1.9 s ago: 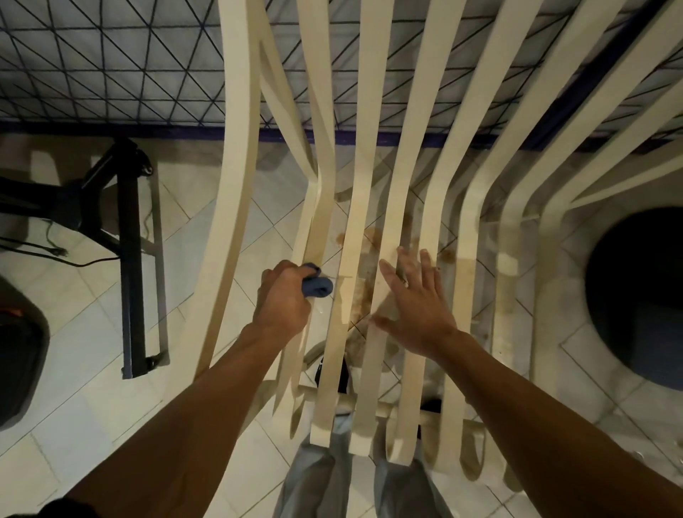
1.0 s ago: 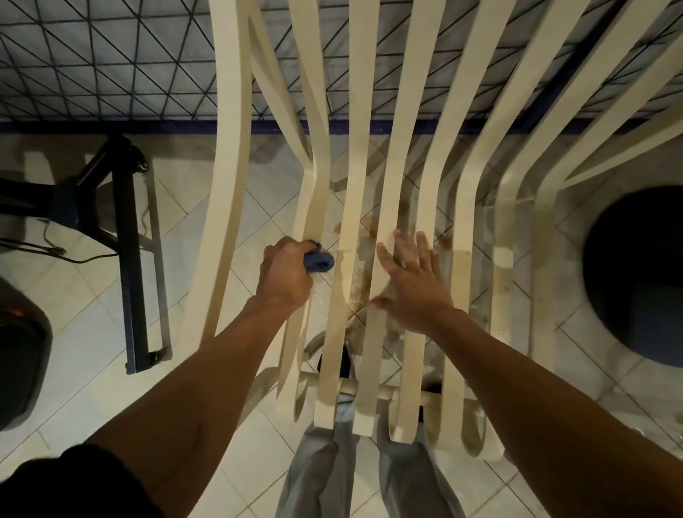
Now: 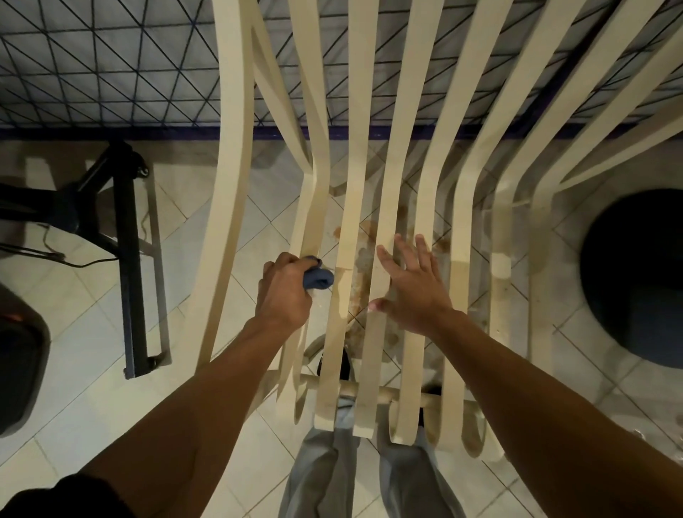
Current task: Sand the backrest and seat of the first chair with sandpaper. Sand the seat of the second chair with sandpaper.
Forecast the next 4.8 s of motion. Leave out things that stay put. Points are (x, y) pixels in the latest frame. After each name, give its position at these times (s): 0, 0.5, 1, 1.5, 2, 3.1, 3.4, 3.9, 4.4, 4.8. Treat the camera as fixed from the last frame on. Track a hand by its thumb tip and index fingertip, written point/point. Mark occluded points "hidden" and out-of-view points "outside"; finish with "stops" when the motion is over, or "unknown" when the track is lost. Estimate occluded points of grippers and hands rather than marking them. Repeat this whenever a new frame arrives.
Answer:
folded blue sanding cloth with white tag: (317, 278) (315, 283) (313, 323) (318, 340) (318, 370) (367, 399) (379, 411) (380, 457) outside hidden
left hand: (294, 290)/(316, 265) (294, 291)/(315, 269) (295, 327)/(316, 312) (300, 346)/(316, 327) (311, 385)/(318, 364) (358, 429)/(371, 392) (369, 438)/(387, 404) (367, 475)/(384, 434) outside unknown
right hand: (370, 300)/(381, 239) (371, 299)/(382, 243) (371, 298)/(383, 244) (375, 301)/(385, 251) (376, 303)/(387, 256) (422, 353)/(422, 308) (425, 360)/(425, 312) (431, 431)/(428, 406) outside unknown

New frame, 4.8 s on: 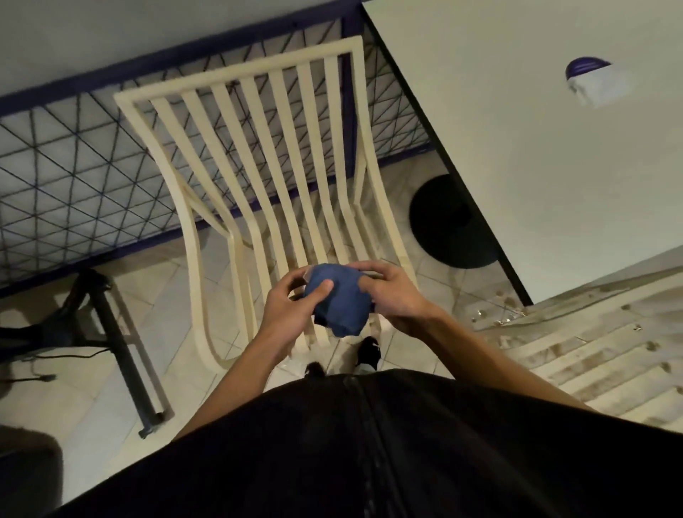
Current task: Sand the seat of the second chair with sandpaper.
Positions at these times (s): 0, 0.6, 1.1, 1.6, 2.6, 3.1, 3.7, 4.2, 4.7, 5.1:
folded blue sanding cloth with white tag: (339, 297) (387, 379) (565, 481) outside outside (682, 312) (639, 304) (640, 309) (632, 313) (640, 312)
left hand: (331, 279)/(319, 267) (395, 363)/(388, 349) (576, 479)/(564, 445) outside outside (682, 321)/outside (635, 307)/(644, 300) (632, 308)/(646, 303) (628, 311)/(634, 307) (636, 312)/(643, 308)
right hand: (358, 281)/(347, 268) (412, 374)/(416, 363) (605, 481)/(603, 496) outside outside outside (634, 343)/(633, 331) (626, 342)/(628, 334) (626, 345)/(627, 334) (625, 348)/(628, 334)

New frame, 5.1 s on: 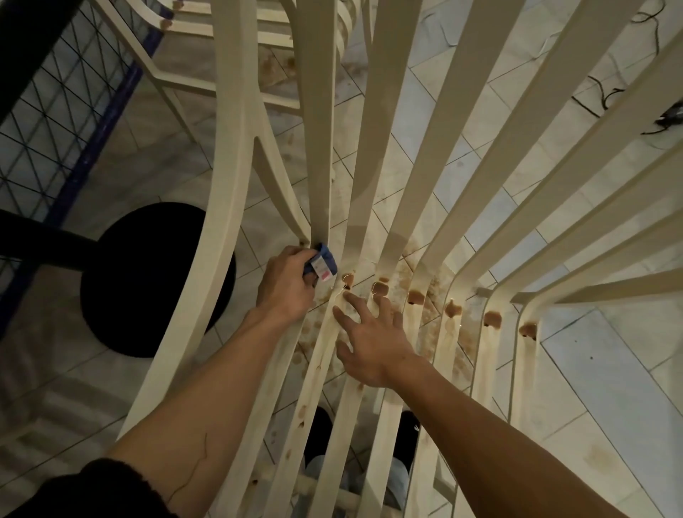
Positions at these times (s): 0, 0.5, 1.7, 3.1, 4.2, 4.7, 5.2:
folded blue sanding cloth with white tag: (320, 264) (320, 261) (313, 283) (309, 278) (314, 283) stops
left hand: (314, 270)/(320, 254) (313, 267)/(320, 254) (314, 283)/(315, 278) (294, 282)/(306, 264) (305, 290)/(314, 274) (297, 301)/(306, 273) (302, 294)/(307, 270)

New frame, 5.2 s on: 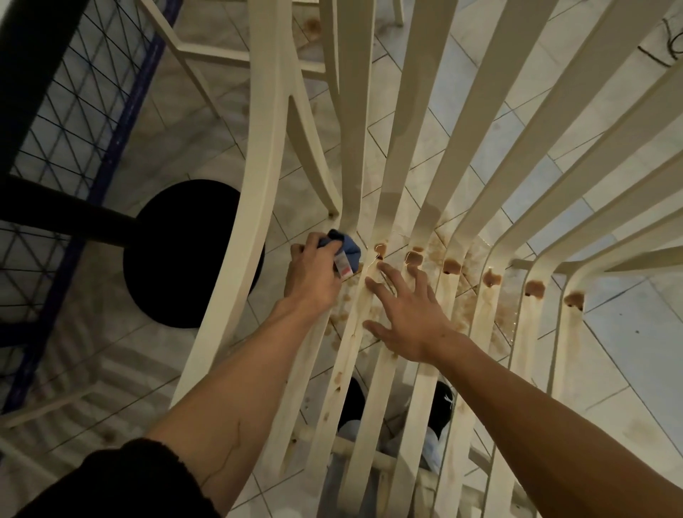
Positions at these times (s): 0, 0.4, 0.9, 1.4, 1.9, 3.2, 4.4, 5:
folded blue sanding cloth with white tag: (343, 254) (345, 241) (341, 257) (337, 266) (327, 293) (329, 298) (328, 300) (326, 310)
left hand: (334, 265)/(339, 241) (339, 255)/(343, 234) (331, 268)/(341, 253) (326, 270)/(332, 260) (317, 297)/(323, 301) (317, 304)/(325, 296) (318, 314)/(325, 300) (317, 320)/(321, 312)
right hand: (365, 319)/(368, 275) (367, 330)/(371, 274) (369, 321)/(370, 276) (371, 318)/(371, 276) (364, 327)/(370, 276) (364, 353)/(369, 275) (380, 360)/(372, 280) (380, 360)/(373, 281)

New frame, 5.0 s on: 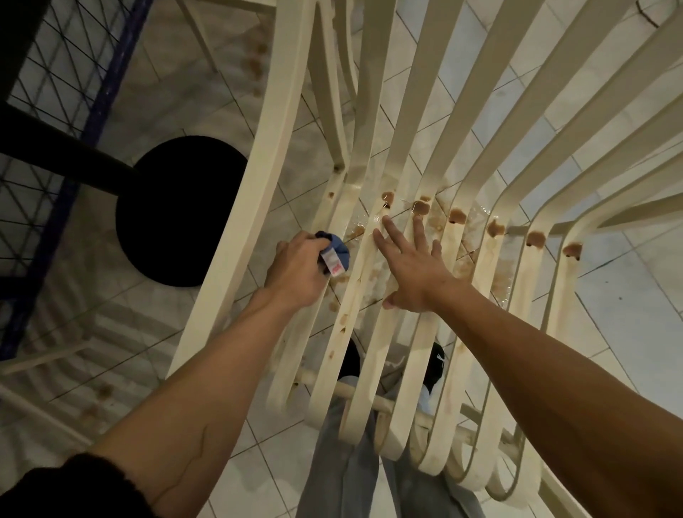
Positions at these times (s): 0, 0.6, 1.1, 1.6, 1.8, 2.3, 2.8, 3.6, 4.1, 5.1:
folded blue sanding cloth with white tag: (333, 254) (326, 276) (327, 270) (326, 271) (315, 300) (324, 286) (324, 286) (309, 320) (295, 363) (294, 380)
left hand: (325, 263)/(328, 257) (317, 283)/(322, 281) (311, 280)/(322, 271) (315, 279)/(325, 267) (303, 311)/(313, 298) (309, 297)/(319, 284) (308, 298)/(320, 288) (295, 330)/(305, 310) (284, 381)/(293, 358) (282, 399)/(296, 374)
right hand: (385, 303)/(380, 227) (386, 303)/(380, 228) (386, 303)/(379, 228) (384, 302)/(379, 227) (384, 303)/(379, 227) (384, 303)/(379, 227) (385, 302)/(379, 227) (384, 303)/(379, 226) (385, 302)/(377, 232) (384, 302)/(389, 256)

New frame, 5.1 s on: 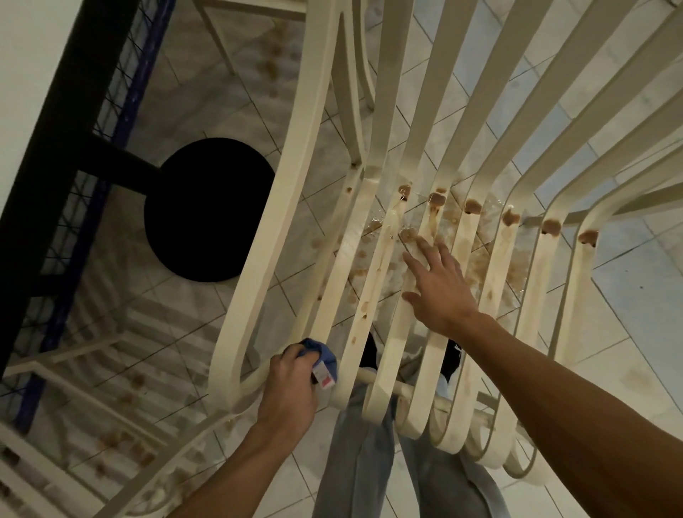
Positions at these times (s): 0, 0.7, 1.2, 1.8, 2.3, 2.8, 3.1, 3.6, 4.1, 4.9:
folded blue sanding cloth with white tag: (319, 363) (330, 341) (340, 370) (352, 368) (347, 390) (381, 207) (409, 174) (409, 187) (409, 180) (399, 210)
left hand: (309, 381)/(321, 357) (324, 355)/(327, 331) (334, 380)/(338, 357) (347, 381)/(349, 354) (336, 402)/(351, 379) (376, 218)/(381, 198) (397, 179)/(406, 163) (400, 199)/(407, 189) (400, 189)/(406, 181) (392, 216)/(393, 214)
right hand: (403, 290)/(407, 246) (401, 321)/(412, 261) (404, 320)/(413, 260) (411, 351)/(418, 293) (406, 343)/(408, 295) (428, 260)/(438, 226) (416, 264)/(428, 217) stops

